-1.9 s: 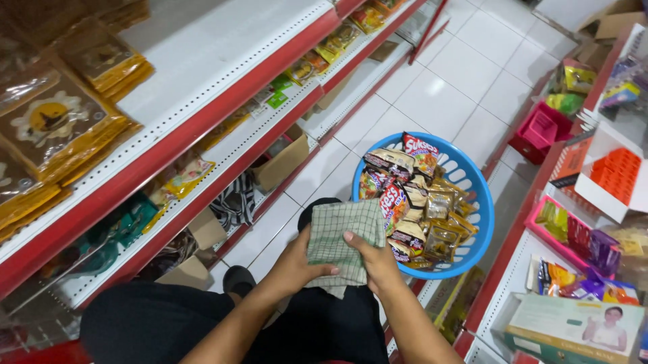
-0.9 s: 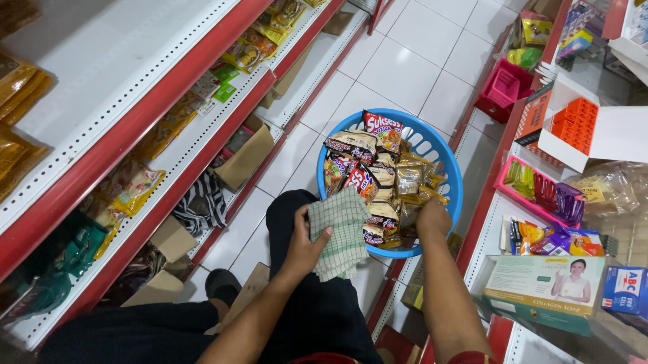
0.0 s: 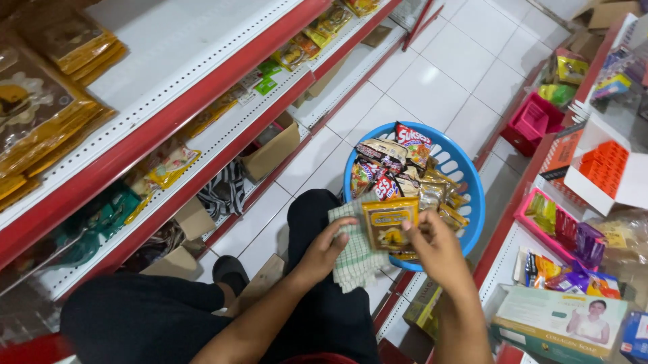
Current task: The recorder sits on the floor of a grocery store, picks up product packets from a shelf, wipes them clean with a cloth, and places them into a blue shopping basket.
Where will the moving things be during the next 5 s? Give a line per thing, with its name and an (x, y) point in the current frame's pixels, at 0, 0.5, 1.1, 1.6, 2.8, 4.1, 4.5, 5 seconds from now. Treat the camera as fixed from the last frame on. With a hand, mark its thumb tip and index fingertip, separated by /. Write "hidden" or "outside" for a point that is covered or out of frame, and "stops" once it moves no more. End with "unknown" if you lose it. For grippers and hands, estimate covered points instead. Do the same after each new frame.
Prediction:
green checked cloth: (354, 253) (295, 220) (269, 229) (281, 237) (299, 249) (278, 259) (245, 216) (191, 78)
small brown and gold coffee packet: (391, 224) (277, 247) (244, 248) (253, 255) (236, 243) (243, 232) (229, 162) outside
left hand: (347, 235)/(353, 223) (268, 246)/(278, 237) (235, 246)/(246, 237) (240, 254)/(254, 243) (190, 236)/(230, 227) (231, 244)/(222, 222) (254, 229)/(251, 207) (193, 112)/(192, 71)
right hand: (407, 224)/(411, 228) (292, 246)/(294, 231) (288, 236)/(288, 221) (284, 225)/(289, 203) (291, 257)/(283, 240) (277, 263)/(266, 250) (248, 218)/(243, 185) (185, 28)/outside

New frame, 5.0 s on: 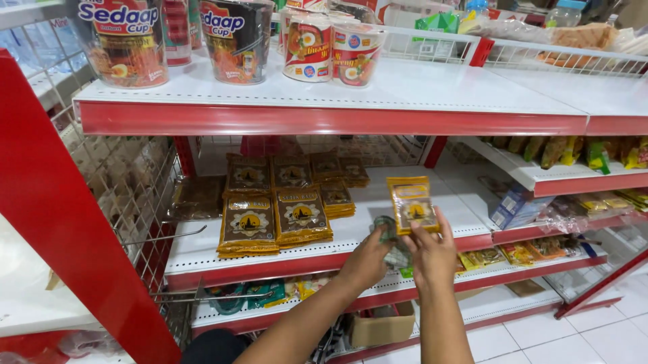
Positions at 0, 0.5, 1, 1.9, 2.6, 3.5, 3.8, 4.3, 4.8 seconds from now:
green checked cloth: (391, 246) (405, 241) (405, 244) (407, 244) outside outside outside outside outside
small brown and gold coffee packet: (413, 205) (345, 200) (338, 198) (346, 203) stops
left hand: (380, 263)/(394, 243) (394, 276)/(389, 238) (395, 282)/(403, 253) (400, 278)/(401, 240) outside outside outside outside outside
right hand: (415, 225)/(435, 208) (356, 201)/(363, 193) (342, 204)/(351, 198) (392, 228)/(404, 220) outside outside outside outside outside

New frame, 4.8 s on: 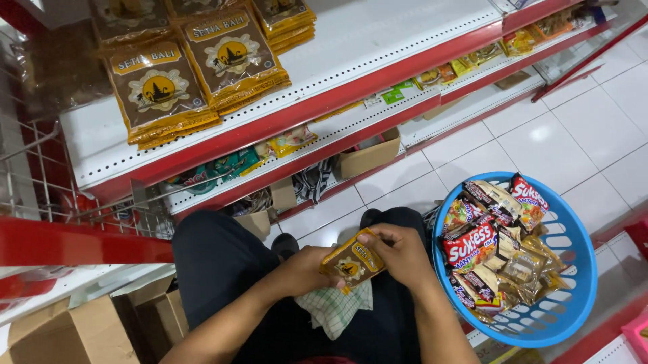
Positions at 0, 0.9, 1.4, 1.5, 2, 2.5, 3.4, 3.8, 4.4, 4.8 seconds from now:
green checked cloth: (336, 303) (364, 254) (383, 239) (393, 232) (328, 264) (364, 244) (381, 237) (359, 239) (328, 260) (332, 277)
small brown and gold coffee packet: (353, 262) (326, 252) (319, 239) (318, 240) (323, 223) (344, 259) (343, 238) (337, 245) (327, 213) (332, 222)
left hand: (344, 284)/(352, 264) (328, 261)/(333, 241) (318, 241)/(327, 232) (316, 238)/(325, 229) (307, 212)/(334, 216) (336, 226)/(352, 233) (332, 230)/(346, 215) (332, 225)/(356, 224) (295, 201)/(341, 199) (325, 214)/(310, 194)
right hand: (360, 239)/(358, 238) (392, 235)/(364, 239) (381, 246)/(386, 225) (389, 241)/(396, 221) (335, 277)/(326, 252) (364, 231)/(358, 225) (379, 232)/(373, 220) (359, 245)/(355, 230) (337, 277)/(325, 243) (338, 277)/(329, 256)

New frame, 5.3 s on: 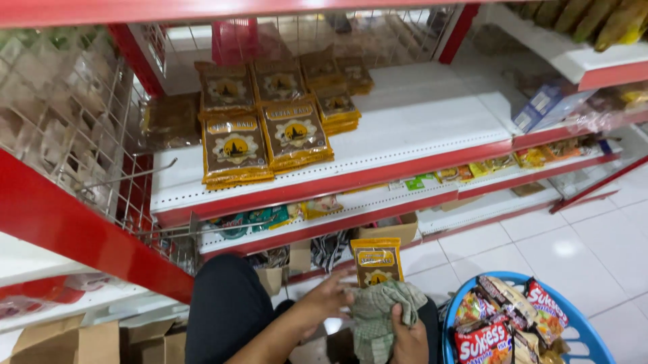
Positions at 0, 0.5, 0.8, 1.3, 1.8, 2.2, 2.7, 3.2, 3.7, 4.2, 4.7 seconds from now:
green checked cloth: (383, 315) (405, 217) (400, 182) (389, 187) (405, 163) (409, 161) (417, 159) (418, 161) (395, 193) (452, 265) outside
small brown and gold coffee packet: (377, 263) (482, 184) (434, 118) (370, 120) (356, 118) (356, 117) (359, 117) (359, 118) (368, 125) stops
left hand: (354, 295)/(353, 272) (381, 228)/(377, 211) (398, 169)/(399, 145) (385, 183)/(396, 158) (399, 184)/(395, 166) (395, 183)/(389, 173) (404, 187)/(401, 161) (412, 190)/(402, 161) (393, 184)/(411, 168) (425, 268)/(448, 255) (458, 353)/(460, 336)
right hand: (393, 304)/(385, 295) (482, 213)/(491, 195) (435, 142)/(456, 118) (383, 124)/(385, 110) (361, 128)/(372, 114) (355, 128)/(369, 114) (360, 126)/(369, 115) (366, 128)/(371, 117) (415, 124)/(420, 126) (435, 314)/(469, 301) outside

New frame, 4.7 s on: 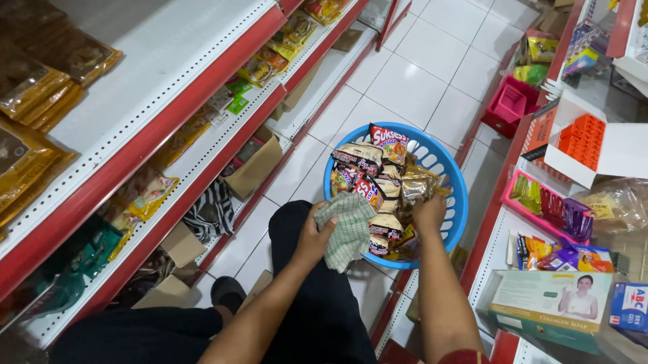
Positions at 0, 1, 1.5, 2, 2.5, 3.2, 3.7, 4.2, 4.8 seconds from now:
green checked cloth: (346, 229) (290, 231) (216, 290) (218, 264) (237, 254) (212, 286) (233, 238) (221, 297) (235, 273)
small brown and gold coffee packet: (416, 191) (354, 203) (190, 276) (182, 271) (180, 271) (196, 264) (199, 272) (180, 268) (190, 264)
left hand: (335, 219)/(332, 204) (263, 225)/(270, 213) (186, 274)/(187, 264) (173, 271)/(182, 254) (175, 270)/(180, 256) (175, 265)/(204, 255) (178, 263)/(205, 251) (152, 268)/(186, 251) (188, 260)/(185, 249)
right hand: (420, 194)/(432, 190) (362, 211)/(361, 193) (218, 245)/(217, 244) (223, 243)/(221, 247) (238, 249)/(233, 240) (226, 294)/(206, 273) (228, 244)/(227, 232) (230, 299)/(215, 296) (242, 268)/(236, 264)

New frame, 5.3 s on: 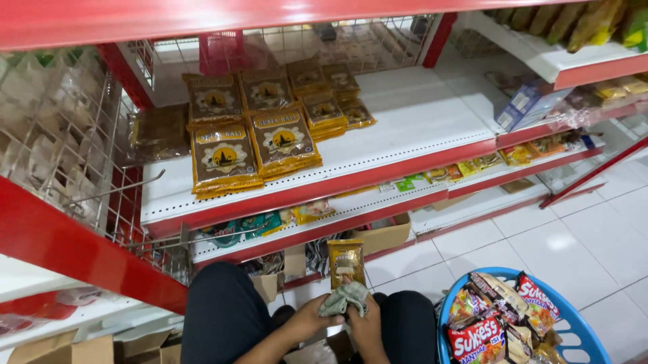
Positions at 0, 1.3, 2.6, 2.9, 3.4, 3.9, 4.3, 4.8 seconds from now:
green checked cloth: (344, 300) (395, 151) (422, 149) (424, 153) (411, 172) (467, 327) (481, 355) (475, 352)
small brown and gold coffee packet: (346, 264) (384, 98) (361, 91) (360, 95) (360, 95) hidden hidden hidden
left hand: (340, 319)/(345, 301) (404, 198)/(400, 167) (404, 201)/(399, 167) (388, 193)/(394, 165) (394, 198)/(418, 177) (454, 316)/(451, 307) (472, 360)/(466, 318) (464, 355)/(452, 309)
right hand: (350, 305)/(346, 283) (388, 108)/(390, 100) (372, 116)/(365, 97) (375, 115)/(371, 97) (447, 171)/(436, 167) outside outside outside

